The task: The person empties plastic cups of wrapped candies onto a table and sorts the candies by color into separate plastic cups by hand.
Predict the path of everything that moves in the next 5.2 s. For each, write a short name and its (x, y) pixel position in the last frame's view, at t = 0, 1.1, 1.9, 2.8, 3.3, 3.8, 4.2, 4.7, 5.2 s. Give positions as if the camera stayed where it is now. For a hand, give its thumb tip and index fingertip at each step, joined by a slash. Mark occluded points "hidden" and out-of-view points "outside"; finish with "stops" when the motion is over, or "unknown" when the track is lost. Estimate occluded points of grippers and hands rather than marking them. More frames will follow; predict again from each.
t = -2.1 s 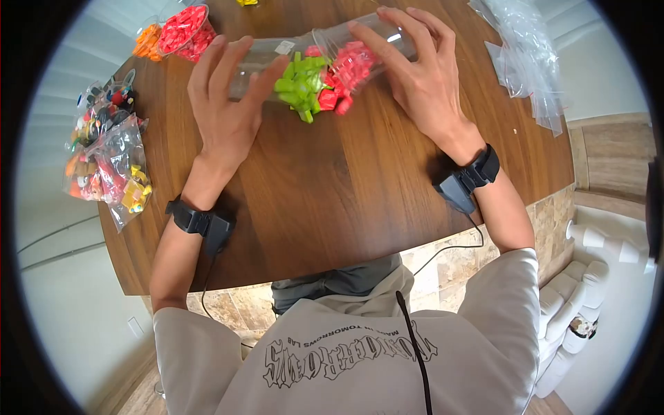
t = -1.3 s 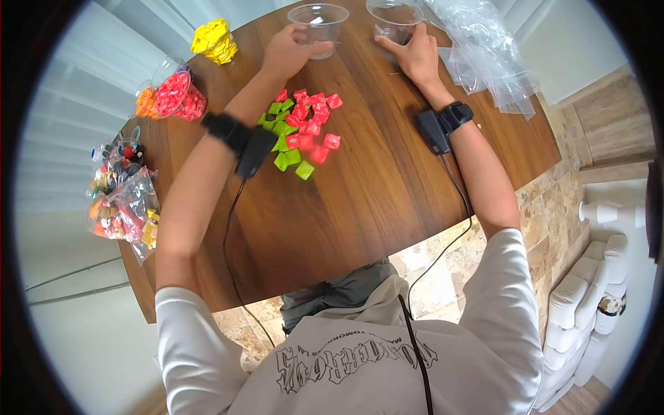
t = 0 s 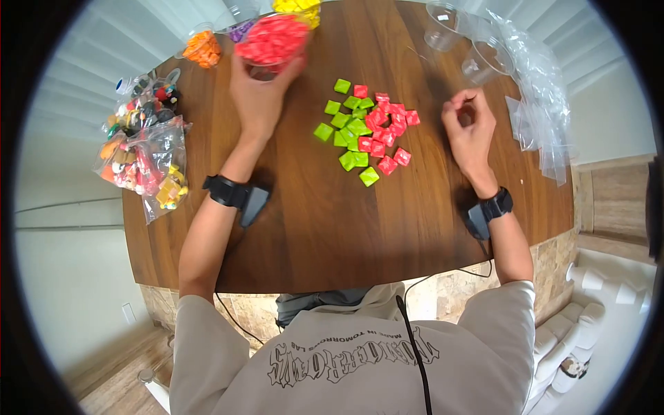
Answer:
clear plastic cup: (486, 60) (486, 60) (486, 60) (486, 60) (486, 60) (486, 60) (486, 60) (486, 60) (496, 72)
clear plastic cup: (272, 46) (421, 97) (418, 105) (443, 92) (474, 87) (495, 75) (491, 79) (471, 73) (471, 73)
clear plastic cup: (201, 46) (200, 48) (338, 96) (325, 84) (313, 81) (391, 31) (405, 25) (402, 20) (409, 22)
left hand: (299, 59)/(264, 37) (216, 51)/(187, 51) (326, 123)/(319, 69) (275, 89)/(330, 53) (263, 96)/(301, 43) (384, 44)/(369, 15) (399, 42)/(382, 15) (392, 35)/(375, 9) (399, 39)/(383, 12)
right hand: (445, 103)/(453, 101) (426, 117)/(436, 76) (440, 112)/(414, 87) (466, 108)/(440, 73) (497, 103)/(477, 76) (481, 99)/(506, 73) (482, 108)/(499, 74) (478, 107)/(488, 89) (521, 91)/(531, 84)

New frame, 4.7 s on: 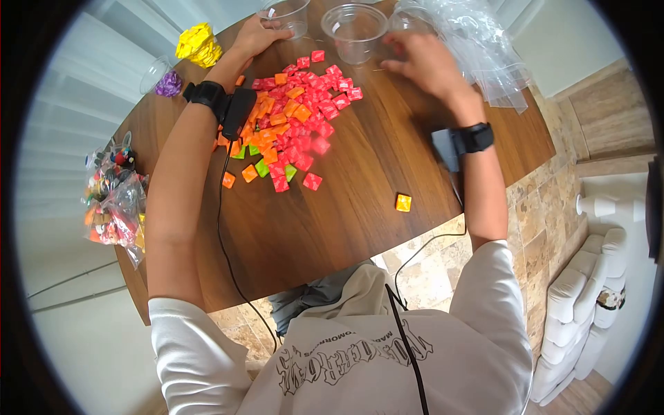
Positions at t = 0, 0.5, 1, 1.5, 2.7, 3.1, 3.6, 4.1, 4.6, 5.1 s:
clear plastic cup: (355, 32) (355, 32) (355, 32) (355, 32) (361, 25) (337, 33) (344, 34) (350, 27) (344, 28) (340, 32)
clear plastic cup: (286, 16) (292, 15) (306, 14) (308, 22) stops
clear plastic cup: (199, 46) (199, 46) (199, 46) (199, 46) (180, 99) (196, 120) (189, 117) (183, 98) (253, 27) (257, 38)
left hand: (288, 33)/(270, 16) (295, 33)/(277, 15) (309, 29)/(290, 10) (203, 77)/(181, 73) (194, 119)/(173, 85) (208, 139)/(195, 96) (177, 140)/(192, 85) (186, 122)/(184, 76) (259, 35)/(240, 19) (153, 77)/(116, 87)
right hand: (383, 62)/(390, 40) (426, 27)/(436, 16) (437, 17)/(438, 16) (409, 206)/(393, 166) outside outside (329, 54)/(330, 40) (375, 26)/(391, 2) (365, 26)/(370, 4) (361, 30)/(364, 12)

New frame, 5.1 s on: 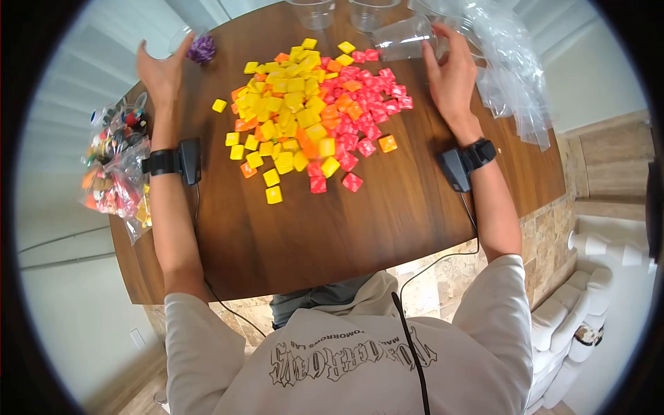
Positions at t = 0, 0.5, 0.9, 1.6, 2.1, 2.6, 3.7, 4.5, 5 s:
clear plastic cup: (405, 38) (403, 33) (399, 34) (400, 35) (400, 35) (400, 35) (411, 47) (296, 227) (296, 227)
clear plastic cup: (195, 46) (207, 47) (228, 81) (222, 97) (201, 56) (246, 32) (254, 38) stops
left hand: (189, 36)/(144, 39) (210, 57)/(205, 35) (226, 99)/(249, 43) (207, 110)/(241, 55) (187, 69)/(191, 24) (251, 38)/(234, 24) (221, 106)/(225, 91) (249, 147)/(244, 124) (237, 139)/(236, 125)
right hand: (427, 43)/(435, 27) (413, 47)/(411, 36) (423, 53)/(419, 40) (390, 70)/(383, 61) (391, 71)/(383, 64) (384, 75)/(377, 68) (409, 56)/(418, 49) (367, 149)/(373, 142) (365, 151)/(381, 136)

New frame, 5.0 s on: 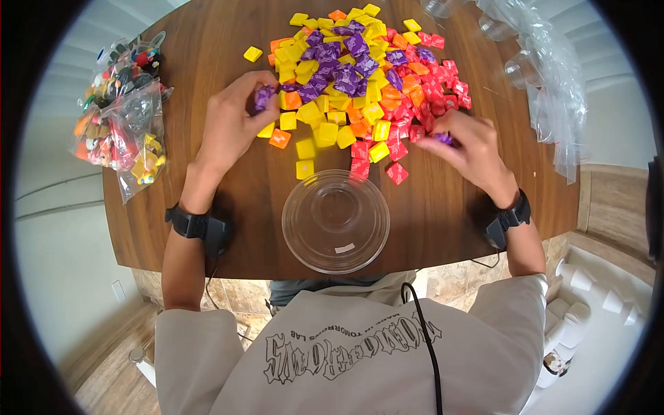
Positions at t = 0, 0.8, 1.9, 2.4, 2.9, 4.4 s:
left hand: (270, 96)/(272, 81) (219, 73)/(239, 60) (208, 85)/(228, 74) (306, 105)/(305, 79) (233, 76)/(245, 72) (304, 117)/(317, 111)
right hand: (420, 144)/(439, 133) (391, 88)/(396, 69) (457, 48)/(438, 64) (350, 98)/(368, 81) (447, 50)/(432, 78) (423, 58)/(423, 45)

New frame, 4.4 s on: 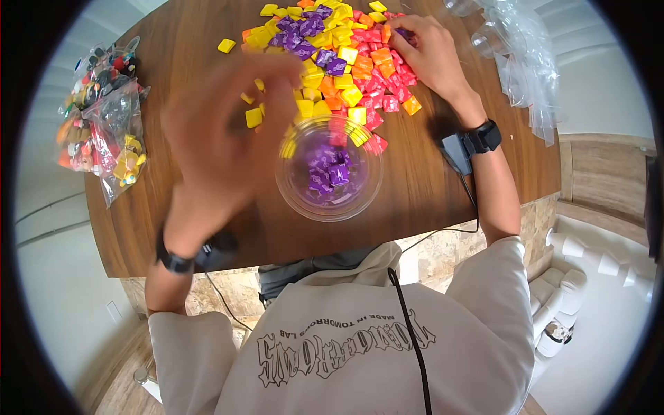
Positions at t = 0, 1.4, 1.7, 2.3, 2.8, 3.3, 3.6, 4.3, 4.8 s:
left hand: (281, 76)/(293, 70) outside (295, 12)/outside outside/(372, 3) (390, 37)/(391, 36) outside (247, 52)/(250, 40) outside (263, 67)/(264, 45)
right hand: (390, 33)/(389, 22) (354, 34)/(358, 33) (399, 12)/(399, 27) outside outside/(328, 4) outside (292, 51)/(295, 38) outside (284, 43)/(300, 30)

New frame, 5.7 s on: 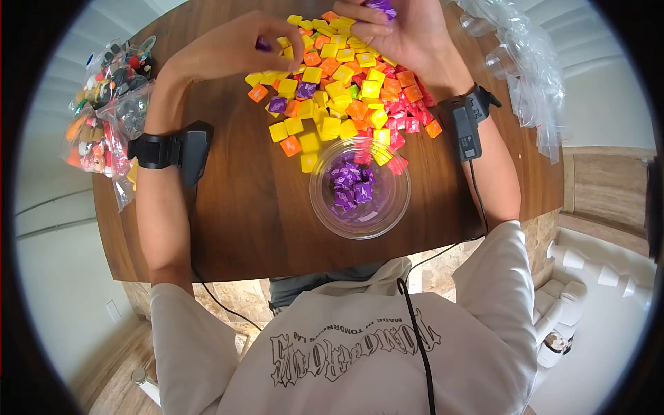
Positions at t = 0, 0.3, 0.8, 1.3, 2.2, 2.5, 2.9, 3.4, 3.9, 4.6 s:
clear plastic cup: (359, 187) (359, 187) (359, 187) (359, 187) (359, 187) (374, 172) (230, 25) outside outside outside
clear plastic cup: hidden hidden hidden hidden hidden hidden hidden outside outside (354, 186)
left hand: (293, 73)/(288, 66) (267, 107)/(273, 85) (271, 108)/(265, 94) (274, 116)/(263, 100) (339, 212)/(371, 179) (347, 228)/(358, 216) (208, 20)/(206, 14) (213, 7)/outside outside (326, 213)/(343, 197)
right hand: outside (294, 54)/(306, 68) (317, 67)/(320, 62) (379, 116)/(354, 125) (471, 53)/(448, 54) (450, 59)/(440, 66) (371, 109)/(366, 96) (380, 115)/(387, 112) (407, 102)/(429, 111) (394, 118)/(418, 121)

